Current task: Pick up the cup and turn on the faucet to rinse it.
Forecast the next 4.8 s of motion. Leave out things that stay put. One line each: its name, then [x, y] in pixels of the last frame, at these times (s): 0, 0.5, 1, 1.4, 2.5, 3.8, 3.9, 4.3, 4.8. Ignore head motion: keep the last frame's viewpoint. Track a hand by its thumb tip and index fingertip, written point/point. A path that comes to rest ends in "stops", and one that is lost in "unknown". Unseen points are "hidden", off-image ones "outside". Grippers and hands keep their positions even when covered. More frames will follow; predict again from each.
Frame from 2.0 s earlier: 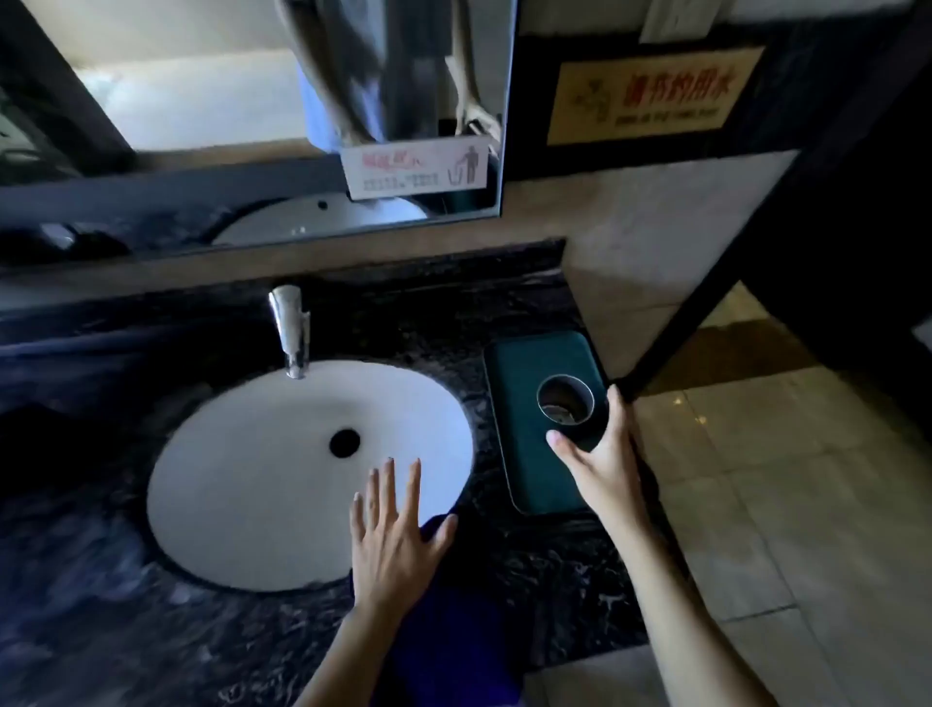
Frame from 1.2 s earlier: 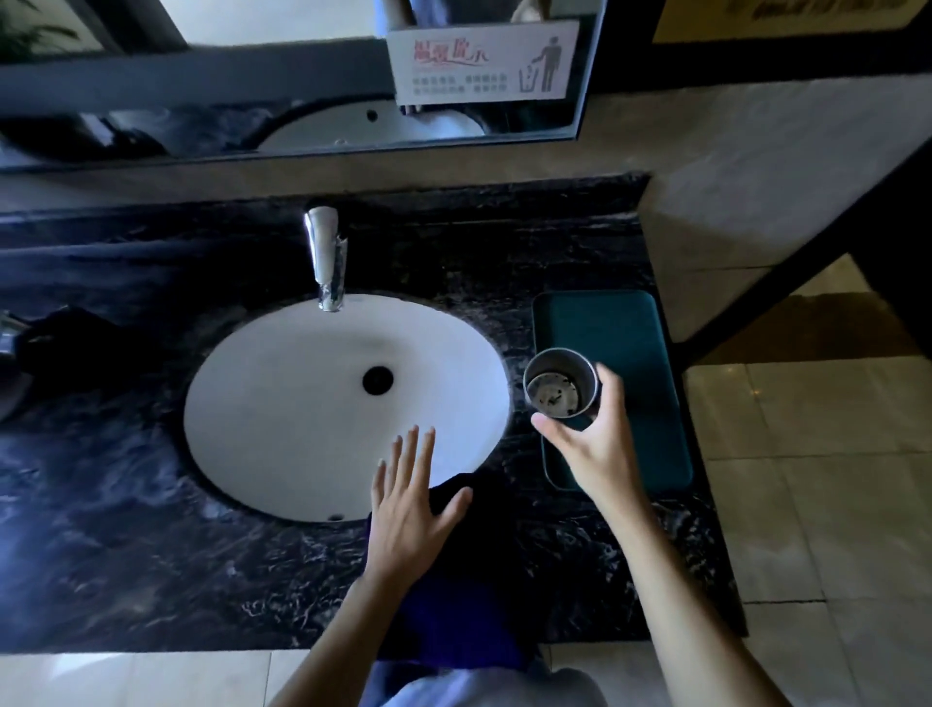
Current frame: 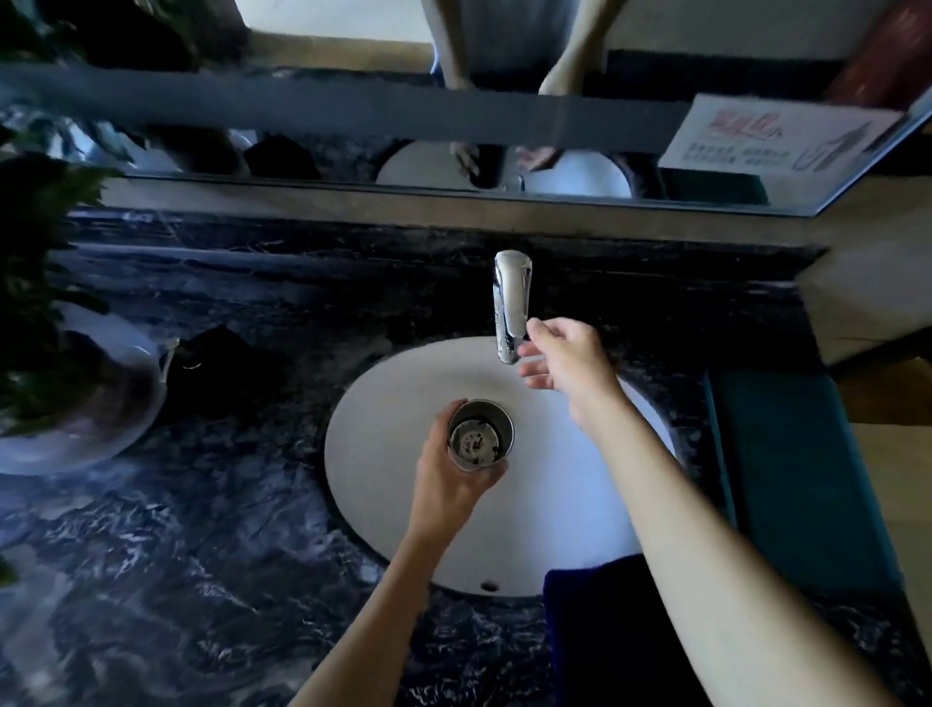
dark green cup: [479, 436] [478, 403] [481, 390] [501, 388] [499, 387] [504, 407] [504, 404] [503, 406] [493, 406]
left hand: [504, 462]/[470, 405] [495, 429]/[468, 384] [504, 415]/[478, 371] [517, 419]/[499, 367] [515, 415]/[498, 371] [496, 368]/[509, 390] [494, 369]/[512, 389] [492, 370]/[515, 388] [492, 378]/[504, 398]
right hand: [534, 325]/[525, 341] [516, 330]/[515, 345] [520, 303]/[519, 322] [557, 383]/[547, 372] [551, 423]/[551, 386] [537, 390]/[526, 386] [528, 386]/[517, 386] [522, 379]/[503, 392] [516, 377]/[500, 399]

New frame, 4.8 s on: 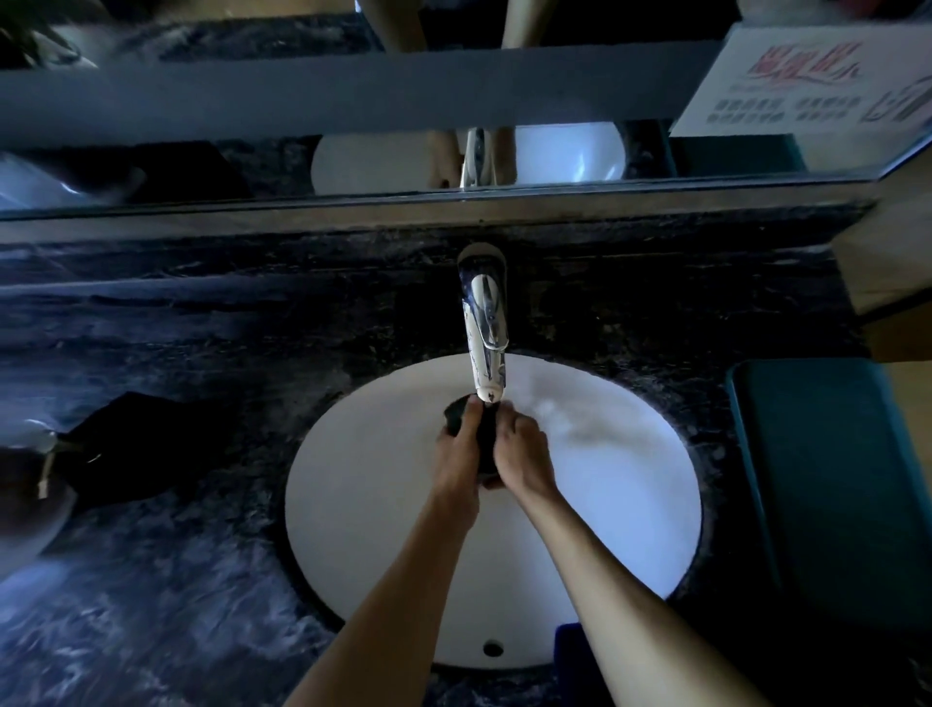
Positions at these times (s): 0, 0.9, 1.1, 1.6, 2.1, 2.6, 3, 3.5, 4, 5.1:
dark green cup: [479, 434] [482, 431] [471, 423] [487, 430] [485, 415] [482, 416] [483, 416] [486, 418] [473, 409] [478, 415]
left hand: [475, 401]/[493, 419] [474, 399]/[519, 408] [451, 398]/[501, 409] [507, 415]/[487, 401] [500, 448]/[477, 393] [495, 449]/[474, 392] [493, 451]/[470, 397] [500, 453]/[476, 399] [501, 436]/[469, 390] [508, 418]/[476, 389]
right hand: [504, 399]/[488, 423] [499, 402]/[492, 391] [465, 424]/[485, 397] [517, 402]/[485, 415] [505, 410]/[493, 388] [499, 420]/[490, 398] [503, 421]/[492, 401] [502, 429]/[490, 403] [531, 413]/[521, 408] [514, 411]/[495, 417]

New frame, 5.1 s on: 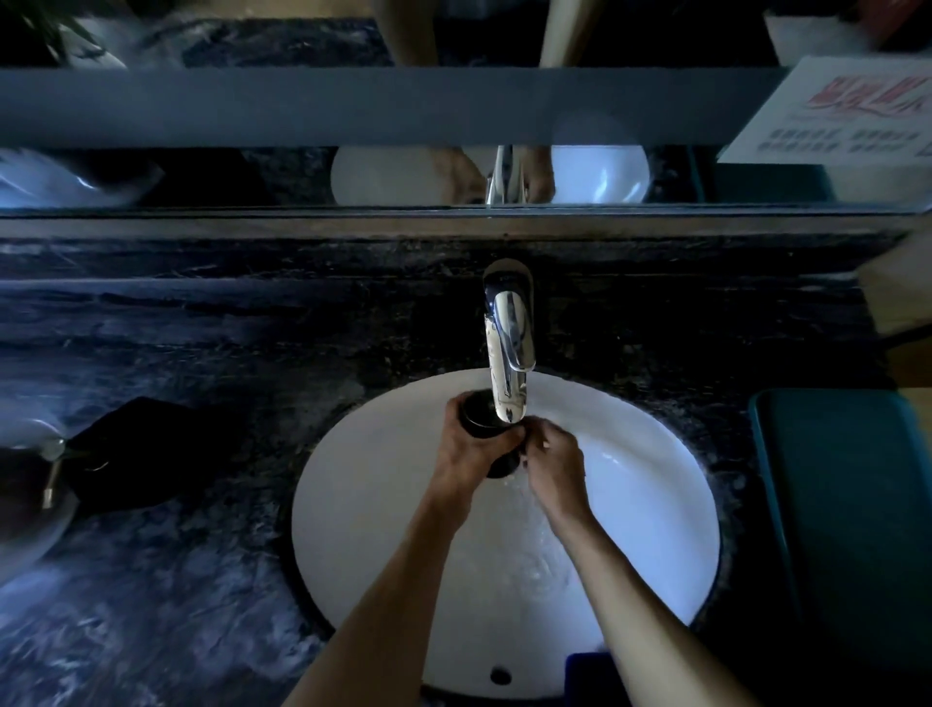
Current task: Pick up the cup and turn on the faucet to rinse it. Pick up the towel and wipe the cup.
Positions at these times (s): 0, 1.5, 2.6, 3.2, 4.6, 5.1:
dark green cup: [492, 433] [480, 505] [497, 619] [498, 624] [565, 558] [568, 565]
purple towel: [594, 682] [594, 682] [654, 697] [656, 685] [571, 518] [570, 520]
left hand: [524, 438]/[491, 406] [496, 481]/[466, 474] [460, 583]/[511, 592] [462, 591]/[500, 581] [521, 497]/[566, 491] [545, 495]/[584, 490]
right hand: [530, 430]/[510, 435] [592, 497]/[579, 499] outside outside/[681, 698] [608, 541]/[574, 477] [632, 520]/[594, 505]

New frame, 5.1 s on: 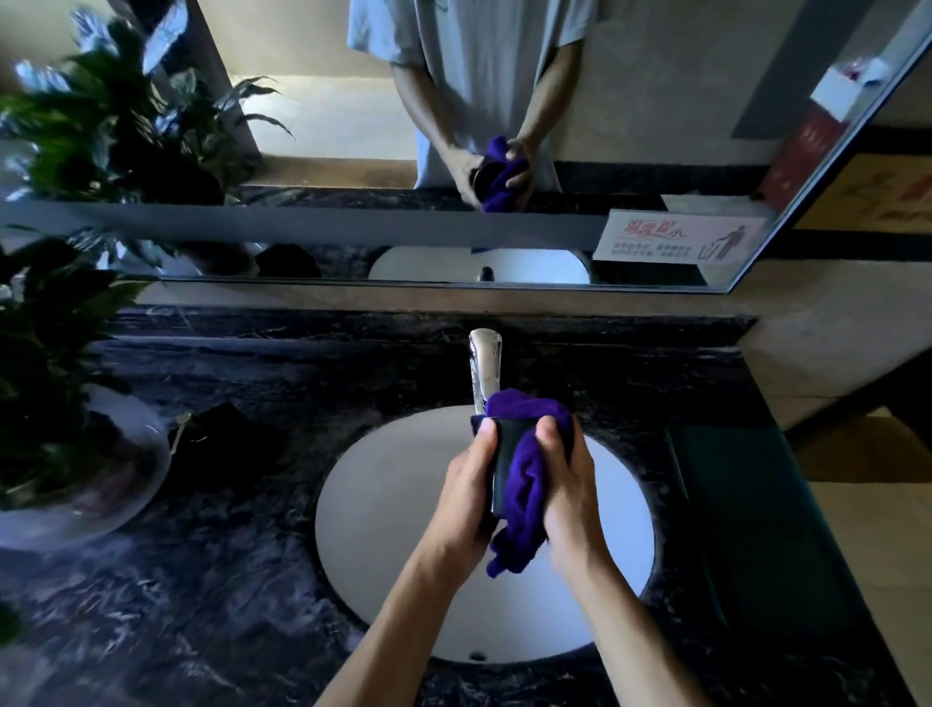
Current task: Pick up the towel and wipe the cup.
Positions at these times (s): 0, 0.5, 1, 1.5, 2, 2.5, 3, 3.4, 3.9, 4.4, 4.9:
dark green cup: [510, 464] [509, 465] [520, 467] [520, 464] [537, 449] [524, 451] [515, 467] [553, 491] [527, 463] [533, 462] [519, 456]
purple towel: [523, 478] [514, 476] [540, 484] [537, 492] [534, 509] [524, 482] [515, 503] [521, 454] [517, 523] [509, 503] [503, 441]
left hand: [496, 419]/[526, 439] [492, 424]/[522, 431] [496, 418]/[512, 419] [486, 422]/[502, 400] [509, 464]/[514, 472] [522, 421]/[524, 400] [493, 411]/[517, 408] [541, 447]/[539, 425] [518, 427]/[549, 432] [510, 402]/[542, 410] [514, 429]/[518, 413]
right hand: [539, 418]/[519, 413] [514, 426]/[512, 387] [528, 422]/[523, 395] [519, 431]/[521, 405] [557, 412]/[495, 402] [529, 412]/[517, 396] [529, 423]/[531, 452] [516, 420]/[539, 462] [536, 401]/[522, 425] [535, 387]/[527, 432] [541, 404]/[521, 404]

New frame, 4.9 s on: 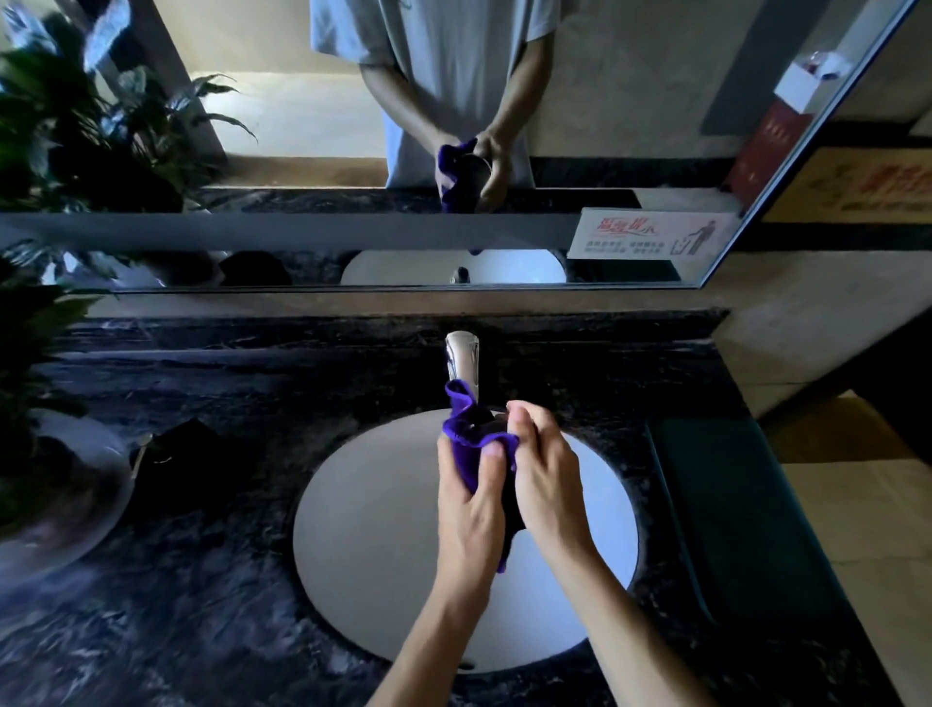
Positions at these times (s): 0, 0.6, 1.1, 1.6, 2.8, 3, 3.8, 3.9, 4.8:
dark green cup: [498, 464] [525, 496] [506, 458] [503, 450] [527, 467] [521, 458] [530, 463] [520, 463] [502, 452]
purple towel: [481, 452] [482, 452] [453, 447] [443, 452] [465, 417] [456, 420] [475, 564] [472, 562] [447, 551]
left hand: [492, 438]/[495, 420] [480, 428]/[491, 429] [433, 402]/[438, 425] [427, 362]/[459, 431] [551, 499]/[518, 381] [553, 496]/[528, 366] [554, 509]/[549, 480] [544, 495]/[539, 477] [510, 494]/[517, 449]
right hand: [519, 410]/[500, 409] [533, 391]/[472, 422] [501, 440]/[498, 424] [507, 445]/[502, 417] [549, 415]/[484, 428] [549, 397]/[485, 439] [555, 418]/[530, 438] [546, 410]/[517, 433] [533, 403]/[511, 422]

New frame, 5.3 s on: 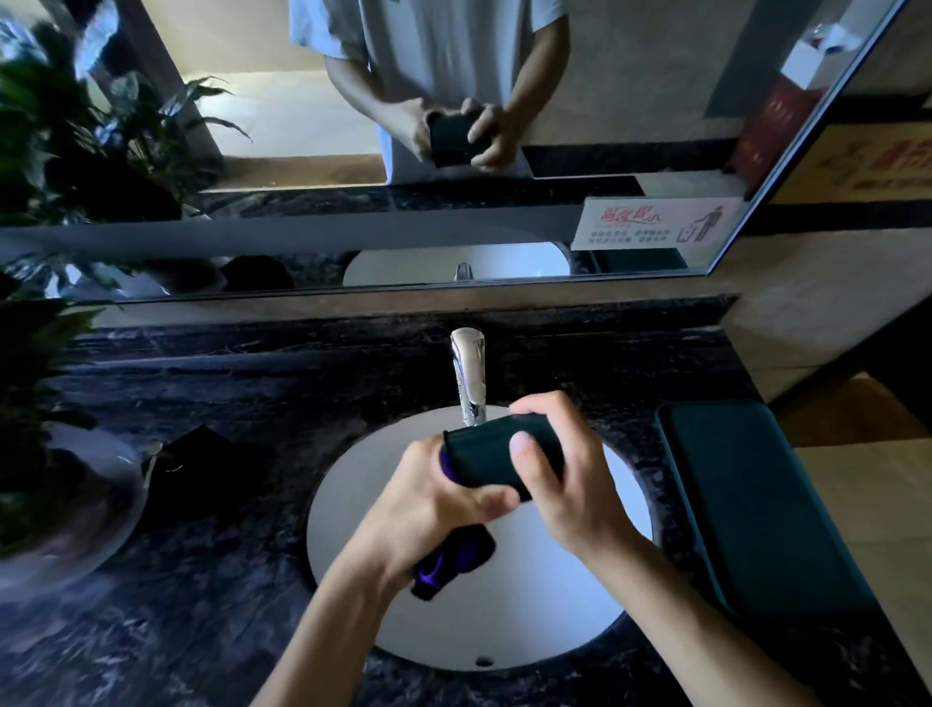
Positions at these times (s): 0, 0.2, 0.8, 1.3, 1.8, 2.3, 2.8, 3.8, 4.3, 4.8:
dark green cup: [499, 456] [510, 467] [502, 453] [520, 476] [513, 471] [501, 463] [510, 456] [526, 472] [511, 468] [519, 480]
purple towel: [453, 557] [461, 561] [461, 550] [477, 568] [472, 564] [467, 560] [473, 556] [492, 576] [468, 575] [488, 585]
left hand: [515, 493]/[511, 464] [514, 506]/[535, 493] [514, 488]/[533, 474] [529, 517]/[520, 495] [526, 512]/[528, 498] [518, 501]/[527, 482] [525, 500]/[519, 484] [541, 524]/[550, 492] [533, 516]/[537, 478] [544, 543]/[552, 496]
right hand: [515, 433]/[508, 421] [515, 403]/[516, 449] [514, 399]/[497, 421] [530, 421]/[513, 453] [531, 420]/[531, 447] [512, 403]/[505, 438] [522, 410]/[519, 432] [547, 424]/[528, 436] [530, 426]/[517, 433] [539, 424]/[524, 449]

